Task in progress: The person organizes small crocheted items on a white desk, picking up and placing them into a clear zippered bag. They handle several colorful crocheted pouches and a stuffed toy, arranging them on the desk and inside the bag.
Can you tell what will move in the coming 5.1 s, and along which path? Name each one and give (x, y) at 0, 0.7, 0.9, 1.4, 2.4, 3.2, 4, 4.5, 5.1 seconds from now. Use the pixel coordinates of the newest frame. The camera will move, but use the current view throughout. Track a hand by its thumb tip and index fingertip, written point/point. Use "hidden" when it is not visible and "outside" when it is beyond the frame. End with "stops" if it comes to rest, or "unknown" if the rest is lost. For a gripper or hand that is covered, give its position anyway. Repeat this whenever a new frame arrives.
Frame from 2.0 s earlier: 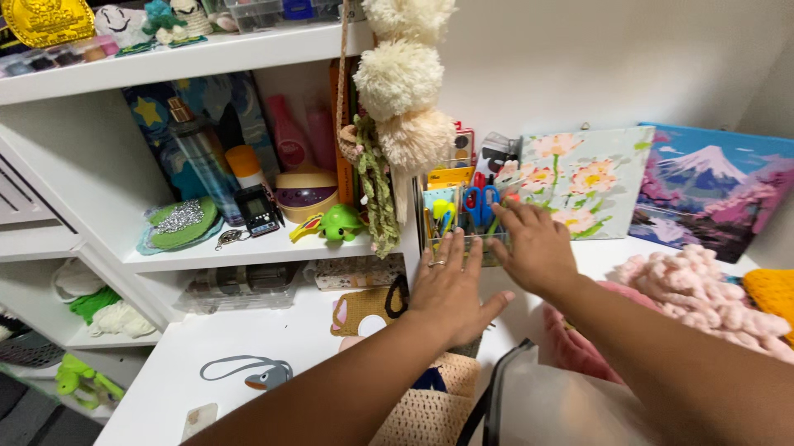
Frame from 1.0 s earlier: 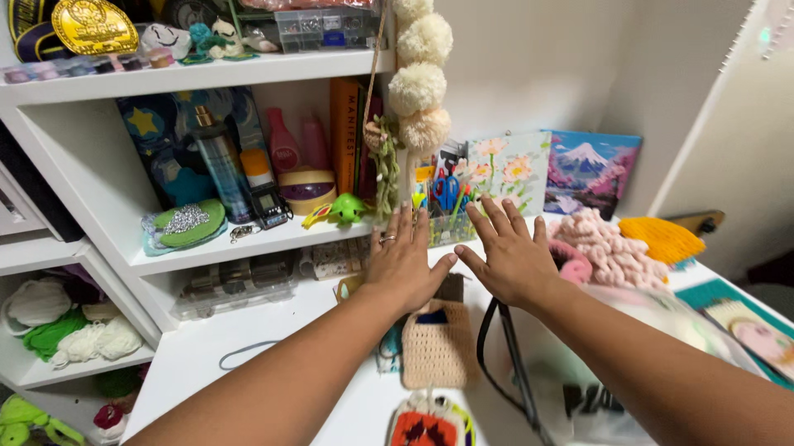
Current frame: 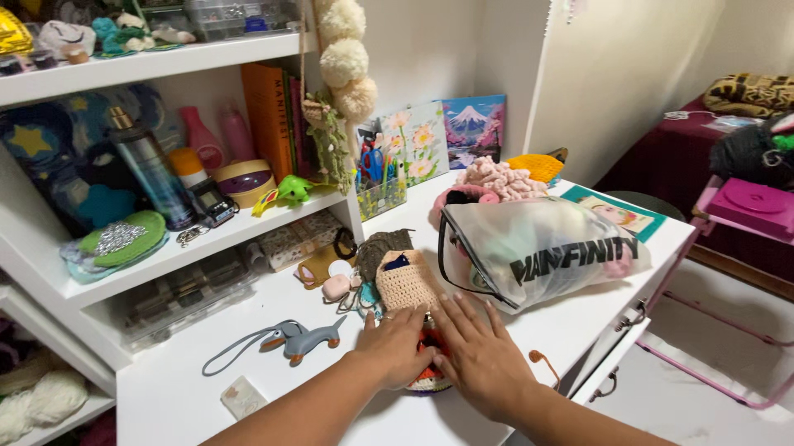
clear zippered bag with black lettering: (540, 251) (540, 251) (540, 251) (540, 251) (563, 238) (564, 241) (569, 238) (568, 238) (554, 218)
left hand: (434, 354)/(420, 303) (437, 358)/(428, 299) (437, 353)/(431, 294) (431, 295)/(438, 291) (444, 254)/(447, 250) (453, 246)/(458, 229) (470, 239)/(467, 233) (462, 273)/(459, 248) (494, 169)/(493, 146)
right hand: (435, 356)/(438, 308) (518, 356)/(509, 348) (478, 340)/(474, 336) (425, 289)/(423, 274) (491, 280)/(469, 259) (517, 269)/(501, 226) (513, 272)/(498, 221) (516, 268)/(500, 219) (566, 154)/(573, 104)

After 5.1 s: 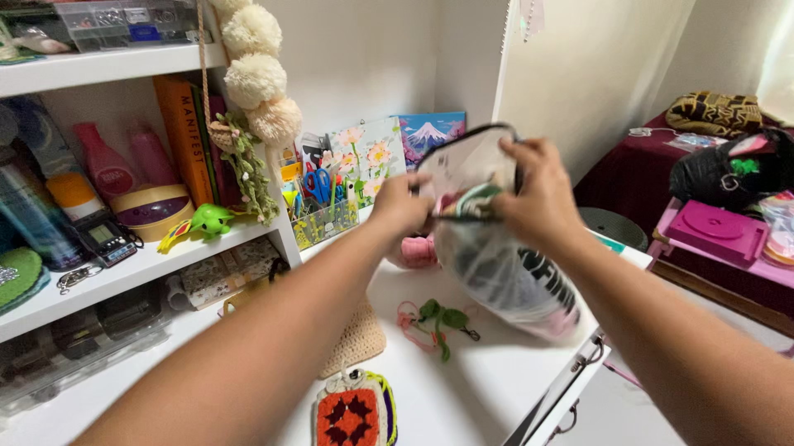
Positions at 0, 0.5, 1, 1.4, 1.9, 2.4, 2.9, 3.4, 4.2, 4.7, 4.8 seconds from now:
clear zippered bag with black lettering: (499, 254) (436, 210) (378, 227) (366, 231) (366, 228) (359, 239) (364, 224) (362, 225) (372, 218) (369, 226) (370, 225)
left hand: (428, 204)/(430, 177) (392, 112)/(385, 87) (324, 151)/(321, 133) (314, 150)/(315, 133) (328, 153)/(309, 136) (332, 182)/(303, 166) (338, 193)/(315, 156) (341, 177)/(317, 137) (384, 196)/(316, 184) (360, 204)/(322, 184) (358, 204)/(322, 186)
right hand: (497, 194)/(505, 140) (478, 129)/(474, 86) (397, 175)/(389, 131) (384, 172)/(374, 130) (387, 151)/(383, 131) (340, 172)/(351, 155) (355, 237)/(364, 170) (362, 231)/(367, 156) (401, 139)/(393, 128) (383, 187)/(382, 144) (385, 186)/(382, 142)

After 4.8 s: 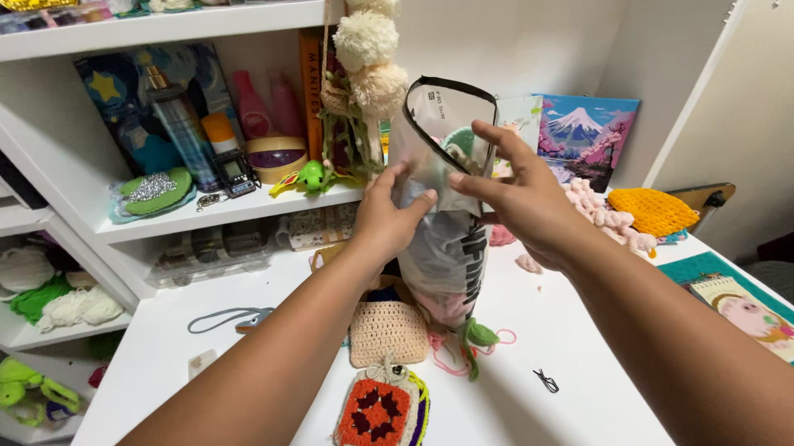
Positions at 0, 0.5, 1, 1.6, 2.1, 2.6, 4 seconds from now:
clear zippered bag with black lettering: (444, 217) (438, 210) (433, 195) stops
green crocheted leaf sprout: (478, 341) (478, 341) (478, 341) (435, 343) (428, 352) (490, 356) (642, 383)
small pink crocheted charm with yarn loop: (447, 352) (447, 352) (447, 352) (447, 352) (447, 352) (418, 343) (527, 291)
left hand: (431, 192)/(401, 163) (415, 185)/(397, 141) (403, 294)/(401, 264) (370, 408)/(381, 385) (386, 378)/(396, 354) (414, 350)/(437, 334) (503, 268)/(504, 257)
right hand: (454, 182)/(472, 125) (493, 174)/(496, 131) (491, 328)/(493, 298) (474, 364)/(467, 359) (491, 367)/(500, 353) (548, 341)/(546, 323) (526, 287)/(500, 291)

